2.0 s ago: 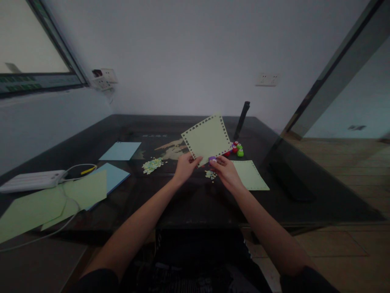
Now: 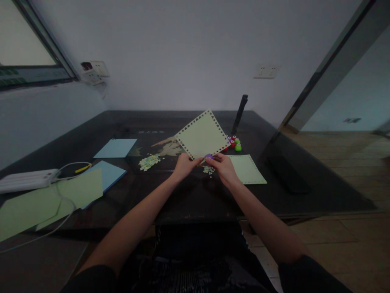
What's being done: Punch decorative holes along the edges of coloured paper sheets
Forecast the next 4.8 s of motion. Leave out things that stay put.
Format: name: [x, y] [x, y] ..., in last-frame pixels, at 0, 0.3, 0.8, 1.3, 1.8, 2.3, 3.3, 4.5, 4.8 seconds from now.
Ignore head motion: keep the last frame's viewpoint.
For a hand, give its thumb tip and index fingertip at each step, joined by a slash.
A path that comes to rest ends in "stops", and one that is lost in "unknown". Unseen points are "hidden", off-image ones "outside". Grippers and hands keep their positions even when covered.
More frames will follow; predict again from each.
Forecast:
light green punched paper sheet: [203, 136] [203, 137] [203, 137] [203, 137] [203, 138] [199, 135] [196, 135] [194, 137] [200, 141]
small purple craft punch: [209, 157] [209, 157] [209, 157] [209, 158] [209, 157] [208, 157] [212, 158] [224, 143] [248, 137]
right hand: [206, 159]/[207, 157] [206, 159]/[207, 156] [206, 159]/[208, 156] [206, 159]/[207, 156] [206, 159]/[207, 156] [205, 158]/[206, 156] [211, 151]/[211, 160] [222, 146]/[223, 138] [244, 137]/[245, 137]

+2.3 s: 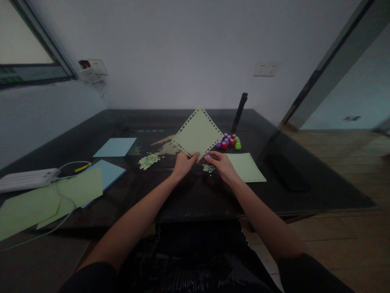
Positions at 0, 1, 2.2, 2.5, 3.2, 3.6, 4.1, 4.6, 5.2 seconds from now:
light green punched paper sheet: [199, 133] [196, 133] [194, 136] [200, 139] [204, 143] [209, 146] [222, 149] [246, 163] [244, 166]
small purple craft punch: [207, 155] [211, 157] [224, 141] [248, 136] [241, 142] stops
left hand: [198, 154]/[198, 155] [197, 152]/[197, 155] [196, 153]/[196, 155] [199, 156]/[198, 158] [201, 160]/[201, 161] [206, 164]/[206, 163] [209, 156]/[207, 159] [228, 164]/[225, 158] [225, 167]/[226, 168]
right hand: [204, 157]/[205, 154] [211, 150]/[210, 159] [221, 144]/[222, 136] [244, 135]/[244, 135] [240, 143]/[241, 141] [226, 137]/[225, 136] [234, 143]/[233, 143] [253, 157]/[253, 153] [250, 162]/[250, 157]

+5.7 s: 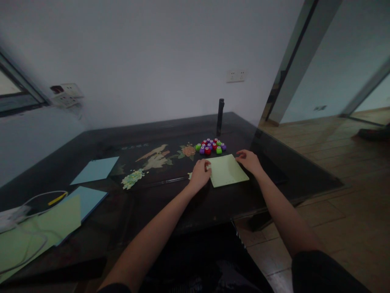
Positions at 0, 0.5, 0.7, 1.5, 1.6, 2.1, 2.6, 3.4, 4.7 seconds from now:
left hand: [209, 170]/[210, 165] [209, 169]/[206, 158] [209, 170]/[206, 158] [223, 187]/[224, 176] [223, 188]/[224, 177] [222, 186]/[225, 181] [222, 186]/[224, 181] [221, 185]/[223, 179] [195, 215]/[191, 218]

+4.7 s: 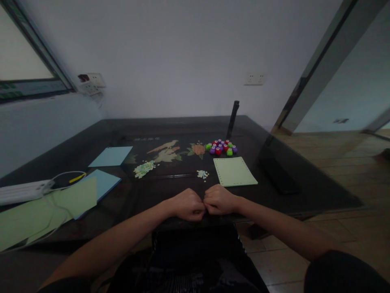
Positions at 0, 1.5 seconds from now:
right hand: [205, 206]/[211, 209] [214, 223]/[220, 226]

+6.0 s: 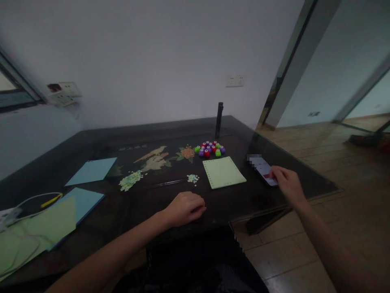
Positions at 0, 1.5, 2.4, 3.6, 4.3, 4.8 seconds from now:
left hand: [204, 208]/[201, 211] [228, 182]/[225, 171] unknown
right hand: [272, 168]/[272, 178] [220, 158]/[224, 158] [225, 157]/[227, 154] [225, 160]/[224, 157] [230, 168]/[231, 167] [233, 169]/[231, 167]

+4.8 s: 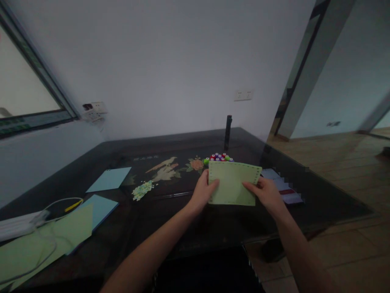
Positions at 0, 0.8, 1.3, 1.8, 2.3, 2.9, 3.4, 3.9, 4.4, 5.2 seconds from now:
light green punched paper sheet: [233, 183] [212, 203] [213, 203] [212, 202] [187, 194] [175, 199] stops
stack of light green punched sheets: [233, 183] [212, 203] [213, 203] [212, 202] [187, 194] [175, 199] stops
left hand: [217, 178]/[216, 166] [198, 209]/[193, 198] [199, 213]/[195, 203] [199, 215]/[195, 209] [173, 203]/[169, 198] [159, 204]/[157, 194] [156, 207]/[159, 199] [147, 205]/[157, 197] [184, 200]/[186, 187] [184, 194]/[183, 181]
right hand: [244, 183]/[241, 180] [223, 206]/[220, 198] [223, 209]/[221, 202] [227, 214]/[224, 208] [207, 212]/[206, 195] [191, 222]/[186, 214] [192, 221]/[186, 213] [192, 220]/[186, 212] [192, 221]/[186, 213] [196, 215]/[190, 206]

